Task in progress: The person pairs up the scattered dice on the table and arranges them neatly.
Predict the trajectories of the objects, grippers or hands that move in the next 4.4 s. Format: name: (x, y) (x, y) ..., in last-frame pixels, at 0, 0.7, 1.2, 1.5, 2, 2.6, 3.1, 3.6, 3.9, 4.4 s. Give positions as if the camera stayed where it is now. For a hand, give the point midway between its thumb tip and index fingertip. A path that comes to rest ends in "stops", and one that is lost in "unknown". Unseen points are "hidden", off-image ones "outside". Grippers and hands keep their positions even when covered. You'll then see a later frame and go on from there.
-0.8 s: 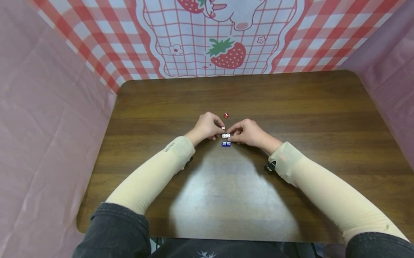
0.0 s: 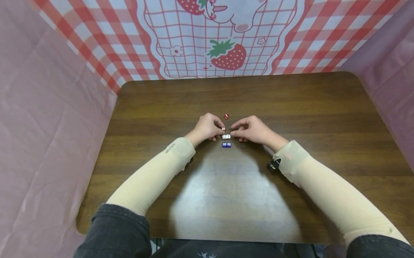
red die: (226, 116) (226, 116) (227, 116) (226, 116) (226, 116) (228, 120) (228, 127) stops
right hand: (234, 132) (233, 117) (231, 117) (230, 118) (229, 118) (231, 121) (231, 128) stops

